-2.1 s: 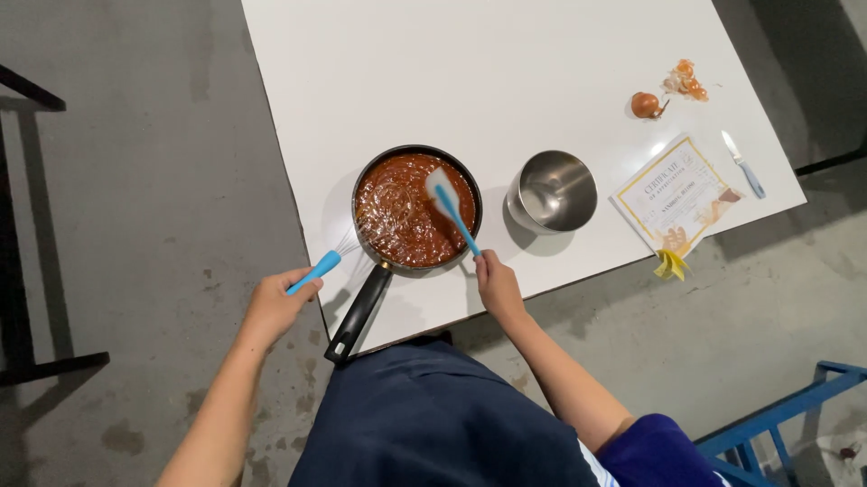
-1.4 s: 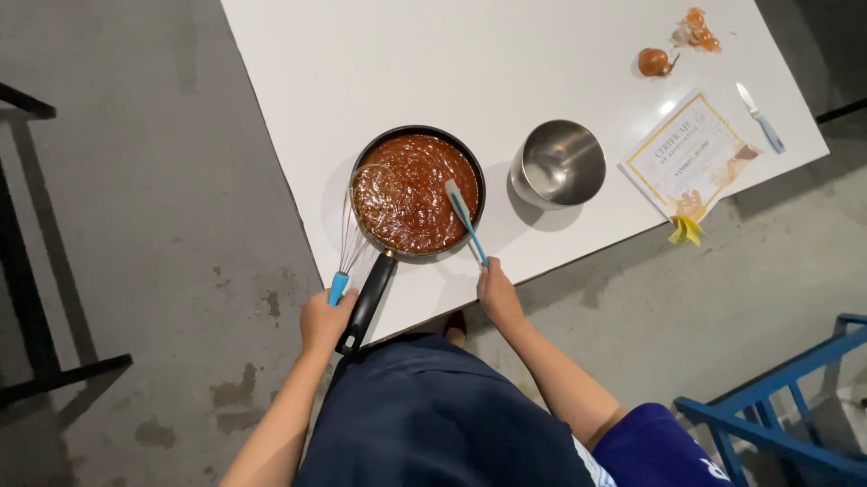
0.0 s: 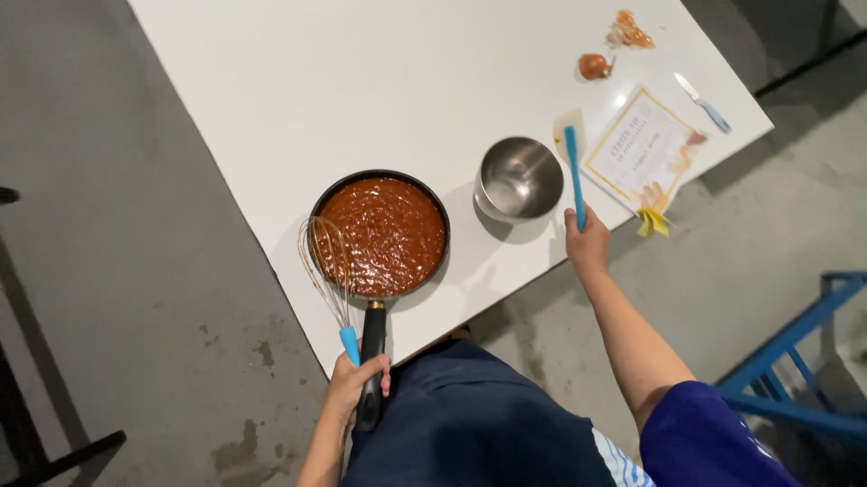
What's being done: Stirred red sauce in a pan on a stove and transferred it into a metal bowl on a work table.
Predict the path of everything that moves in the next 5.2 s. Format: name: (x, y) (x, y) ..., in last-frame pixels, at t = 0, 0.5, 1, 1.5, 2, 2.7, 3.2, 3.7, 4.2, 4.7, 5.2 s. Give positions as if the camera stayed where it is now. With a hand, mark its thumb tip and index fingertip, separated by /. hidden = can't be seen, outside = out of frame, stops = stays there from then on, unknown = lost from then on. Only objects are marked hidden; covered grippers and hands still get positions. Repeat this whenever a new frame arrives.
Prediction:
black frying pan: (378, 235) (375, 196) (405, 178) (408, 179) (405, 180) (406, 179) (408, 176) (410, 174) (409, 171) stops
wire whisk with blue handle: (336, 295) (335, 285) (371, 254) (371, 253) (365, 256) (364, 254) (365, 249) (366, 245) (366, 241) (368, 237) (372, 237)
blue silicone spatula: (574, 169) (545, 135) (516, 157) (504, 138) (476, 119) (503, 147) (480, 116) (510, 170) (453, 101) (500, 154) (483, 110)
small steel bowl: (519, 180) (494, 167) (469, 203) stops
left hand: (387, 357)/(383, 353) (412, 347)/(405, 346) (432, 322)/(424, 321) (425, 322)/(418, 321) (418, 326)/(410, 325) (415, 325)/(406, 326) (414, 322)/(405, 325) (411, 321)/(399, 322) (408, 318)/(399, 322) (407, 314)/(396, 314) (406, 314)/(394, 313)
right hand: (567, 209)/(576, 201) (535, 177)/(534, 164) (509, 196)/(508, 183) (541, 167)/(540, 157) (522, 111)/(520, 117) (550, 138)/(548, 141) (524, 108)/(521, 111) (549, 159)/(545, 162) (508, 98)/(503, 98) (542, 140)/(535, 145) (533, 102)/(532, 106)

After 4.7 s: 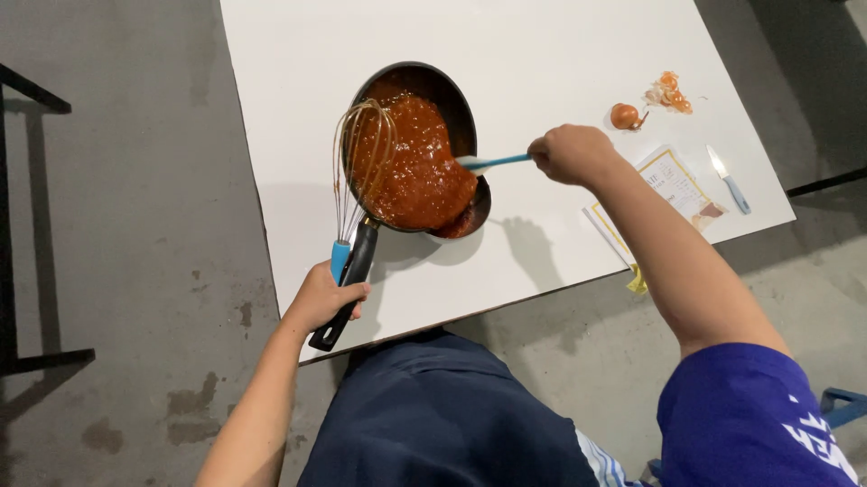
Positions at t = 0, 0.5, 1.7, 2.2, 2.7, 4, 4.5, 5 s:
blue silicone spatula: (501, 161) (492, 113) (491, 101) (491, 101) (499, 146) (469, 131) (463, 54) (483, 122)
right hand: (544, 157)/(537, 161) (541, 115)/(540, 120) (533, 88)/(533, 96) (539, 90)/(533, 94) (553, 136)/(534, 136) (496, 104)/(493, 105) (505, 47)/(488, 39) (526, 118)/(511, 109)

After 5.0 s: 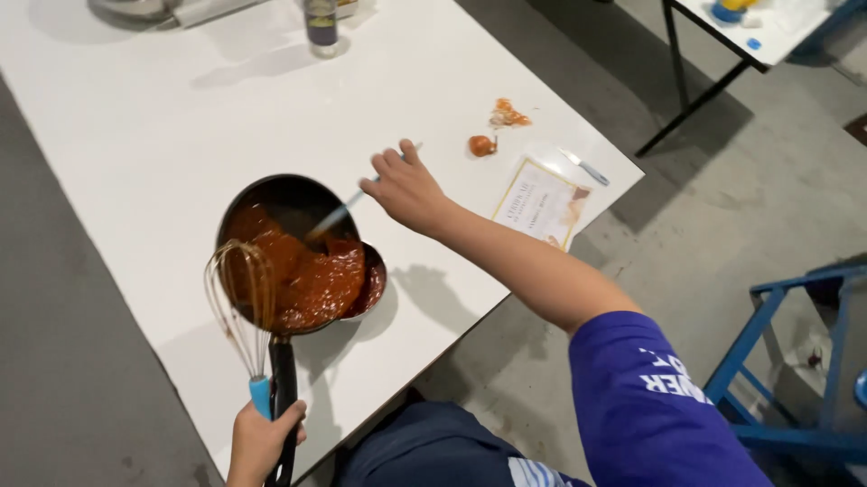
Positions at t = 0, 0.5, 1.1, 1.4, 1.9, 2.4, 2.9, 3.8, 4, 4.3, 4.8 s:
black frying pan: (290, 254) (284, 256) (288, 253) (287, 257) (286, 258) (288, 259) (284, 255) (289, 250) (294, 243) (294, 231) (296, 240)
wire whisk with blue handle: (251, 342) (242, 342) (258, 332) (260, 338) (256, 341) (259, 342) (255, 339) (265, 333) (269, 326) (271, 319) (274, 326)
blue silicone spatula: (347, 206) (279, 191) (347, 192) (278, 190) (264, 253) (311, 282) (343, 251) (383, 235) (383, 246) (360, 191) (310, 171)
left hand: (301, 403)/(293, 409) (297, 405)/(290, 411) (310, 399)/(301, 404) (312, 400)/(303, 406) (313, 401)/(305, 408) (317, 402)/(309, 410) (313, 401)/(305, 409) (313, 397)/(305, 403) (310, 394)/(302, 399) (303, 391)/(294, 393) (308, 396)/(300, 391)
right hand: (381, 189)/(367, 186) (309, 191)/(283, 172) (394, 199)/(380, 193) (317, 170)/(303, 172) (275, 227)/(261, 245) (322, 264)/(329, 271) (352, 235)/(351, 240) (421, 219)/(407, 224) (425, 228)/(407, 230) (419, 181)/(398, 180) (335, 150)/(324, 158)

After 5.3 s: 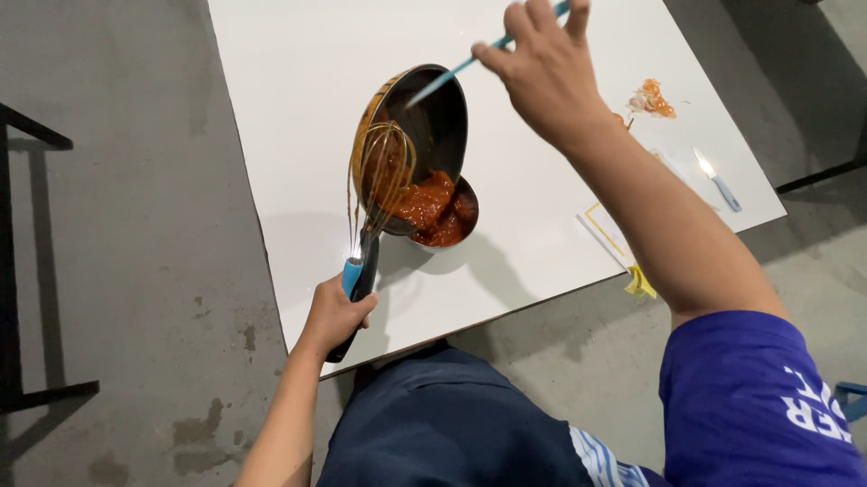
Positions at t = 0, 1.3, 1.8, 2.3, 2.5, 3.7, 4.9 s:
wire whisk with blue handle: (364, 222) (363, 217) (341, 225) (351, 216) (363, 216) stops
blue silicone spatula: (463, 65) (464, 71) (488, 152) (487, 127) (471, 100) (432, 170) (456, 117)
right hand: (502, 57)/(486, 63) (508, 66)/(486, 62) (543, 155)/(518, 146) (527, 154)/(524, 143) (519, 118)/(506, 107) (453, 149)/(442, 144) (478, 95)/(473, 99)

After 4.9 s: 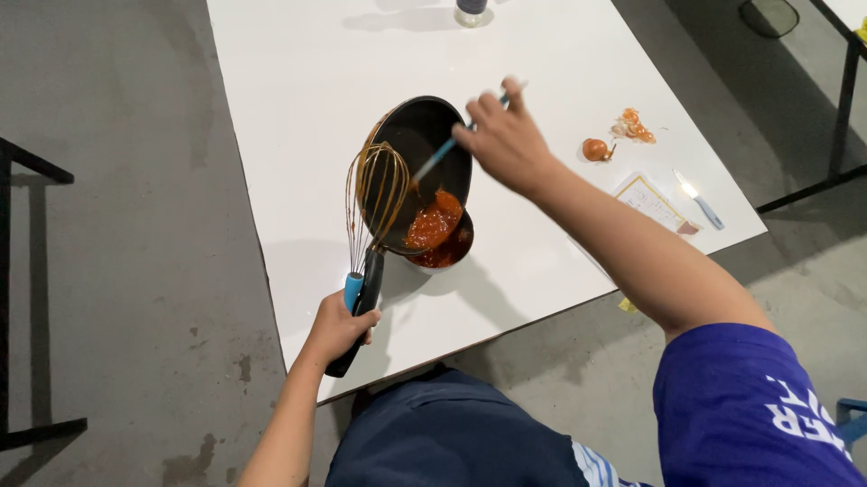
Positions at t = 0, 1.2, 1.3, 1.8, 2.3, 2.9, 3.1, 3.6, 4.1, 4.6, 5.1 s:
black frying pan: (415, 174) (411, 173) (412, 169) (424, 166) (413, 159) (426, 159) (431, 153) (419, 156) (415, 155) (407, 162) (397, 172)
wire whisk with blue handle: (363, 239) (359, 242) (359, 242) (376, 239) (366, 234) (381, 235) (386, 226) (372, 226) (362, 225) (334, 226) (304, 222)
blue silicone spatula: (450, 143) (498, 144) (493, 174) (476, 224) (491, 172) (463, 240) (473, 239) (479, 256) (509, 273) (515, 205) (509, 177)
left hand: (379, 313)/(368, 311) (373, 316)/(363, 317) (374, 315)/(364, 316) (378, 306)/(368, 310) (373, 305)/(363, 308) (382, 300)/(374, 303) (385, 293)/(377, 292) (371, 292)/(363, 293) (369, 297)/(361, 297) (361, 306)/(355, 302) (343, 303)/(345, 294)
right hand: (470, 124)/(465, 127) (546, 145)/(529, 143) (541, 179)/(527, 175) (514, 235)/(503, 227) (534, 198)/(523, 184) (494, 259)/(487, 250) (503, 259)/(496, 249) (526, 288)/(505, 261) (555, 311)/(536, 285) (545, 244)/(544, 232) (545, 206)/(541, 194)

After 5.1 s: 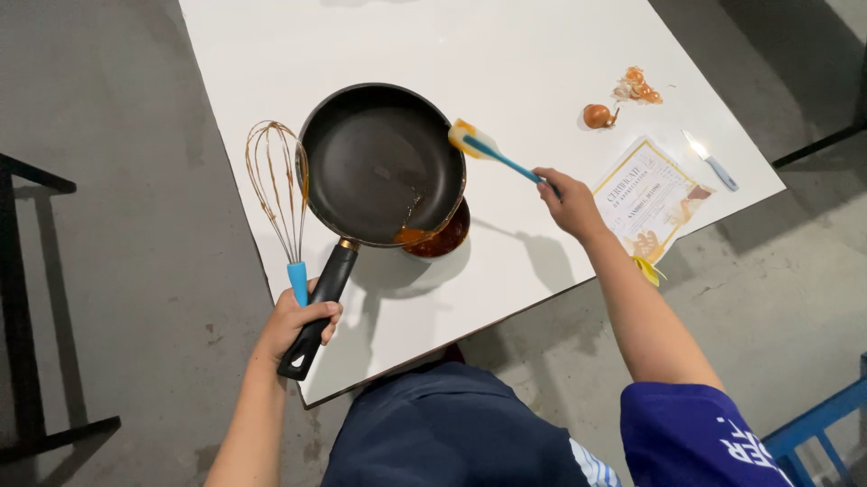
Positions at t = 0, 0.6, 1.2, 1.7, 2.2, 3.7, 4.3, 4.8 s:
black frying pan: (381, 165) (378, 157) (362, 148) (368, 149) (376, 157) (396, 140) (374, 141) (399, 151)
wire whisk with blue handle: (289, 226) (295, 216) (294, 209) (291, 210) (305, 217) (338, 201) (322, 207) (347, 218)
blue silicone spatula: (501, 158) (464, 226) (479, 256) (511, 224) (484, 196) (458, 233) (497, 251) (489, 187)
left hand: (335, 305)/(338, 295) (343, 287)/(342, 284) (343, 284)/(341, 280) (336, 293)/(336, 285) (334, 304)/(332, 290) (364, 283)/(355, 281) (358, 284)/(351, 282) (368, 296)/(360, 295)
right hand: (540, 187)/(536, 173) (502, 253)/(497, 240) (526, 284)/(512, 263) (549, 251)/(545, 241) (525, 205)/(522, 207) (500, 233)/(491, 228) (538, 285)/(524, 263) (535, 210)/(531, 201)

